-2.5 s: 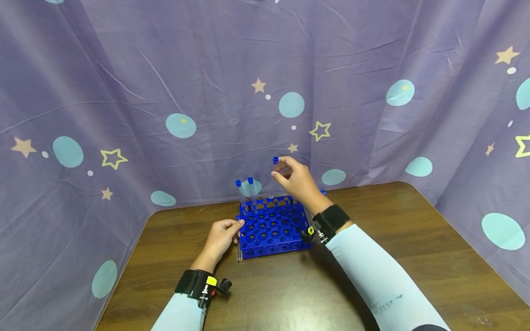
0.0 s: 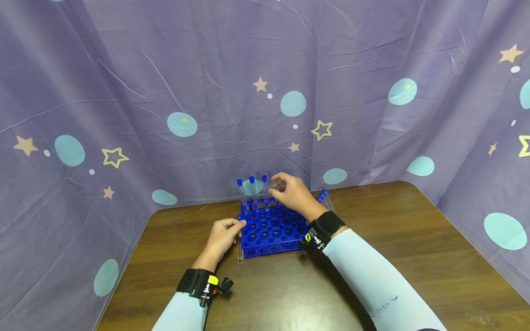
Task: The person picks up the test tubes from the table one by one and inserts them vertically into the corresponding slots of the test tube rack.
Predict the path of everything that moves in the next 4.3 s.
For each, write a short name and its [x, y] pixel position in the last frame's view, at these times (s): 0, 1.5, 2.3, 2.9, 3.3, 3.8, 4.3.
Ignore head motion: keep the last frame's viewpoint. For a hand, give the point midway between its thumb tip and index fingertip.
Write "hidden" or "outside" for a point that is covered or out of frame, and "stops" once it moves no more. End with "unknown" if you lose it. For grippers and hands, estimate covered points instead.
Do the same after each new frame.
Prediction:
right hand: [264, 186] [325, 193] [326, 201] [327, 205] stops

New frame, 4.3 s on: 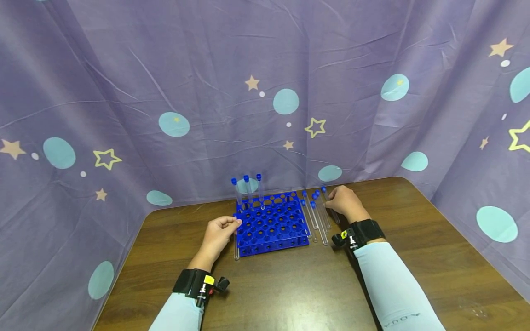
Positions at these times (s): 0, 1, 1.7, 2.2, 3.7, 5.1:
clear test tube with blue cap: [331, 207] [331, 198] [327, 187] [322, 181] [281, 176] [272, 192]
right hand: [322, 204] [324, 194] [321, 182] [317, 178] [274, 174] [265, 190]

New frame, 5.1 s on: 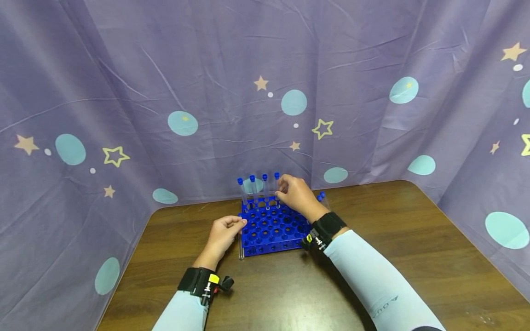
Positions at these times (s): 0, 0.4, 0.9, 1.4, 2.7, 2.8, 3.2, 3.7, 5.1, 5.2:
right hand: [271, 190] [271, 192] [272, 192] [283, 188] [314, 189] [316, 192] [318, 197] [321, 203] stops

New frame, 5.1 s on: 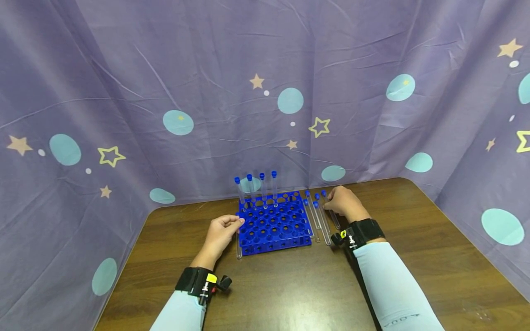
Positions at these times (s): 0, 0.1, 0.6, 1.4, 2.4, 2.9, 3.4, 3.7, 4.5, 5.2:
clear test tube with blue cap: [332, 211] [332, 212] [333, 211] [332, 208] [318, 193] [304, 184] [299, 177] [291, 177] [286, 190] [286, 190]
right hand: [321, 205] [321, 205] [321, 206] [322, 202] [309, 184] [298, 176] [291, 170] [285, 170] [280, 184] [281, 188]

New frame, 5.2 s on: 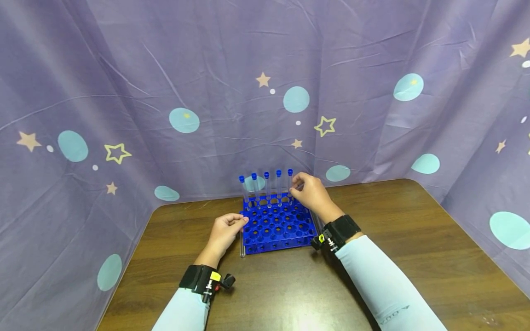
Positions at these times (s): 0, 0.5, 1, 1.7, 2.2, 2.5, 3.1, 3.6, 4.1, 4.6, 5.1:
right hand: [285, 187] [298, 186] [308, 188] [318, 196] [320, 201] stops

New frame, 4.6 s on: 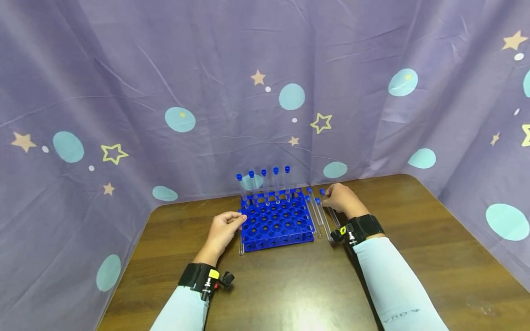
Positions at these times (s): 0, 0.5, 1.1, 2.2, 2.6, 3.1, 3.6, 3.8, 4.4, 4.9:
clear test tube with blue cap: [331, 210] [331, 209] [332, 209] [331, 203] [330, 196] [328, 187] [327, 180] [327, 179] [326, 176] [323, 172]
right hand: [318, 203] [318, 201] [318, 201] [321, 190] [321, 184] [322, 176] [323, 169] [323, 167] [323, 166] [320, 161]

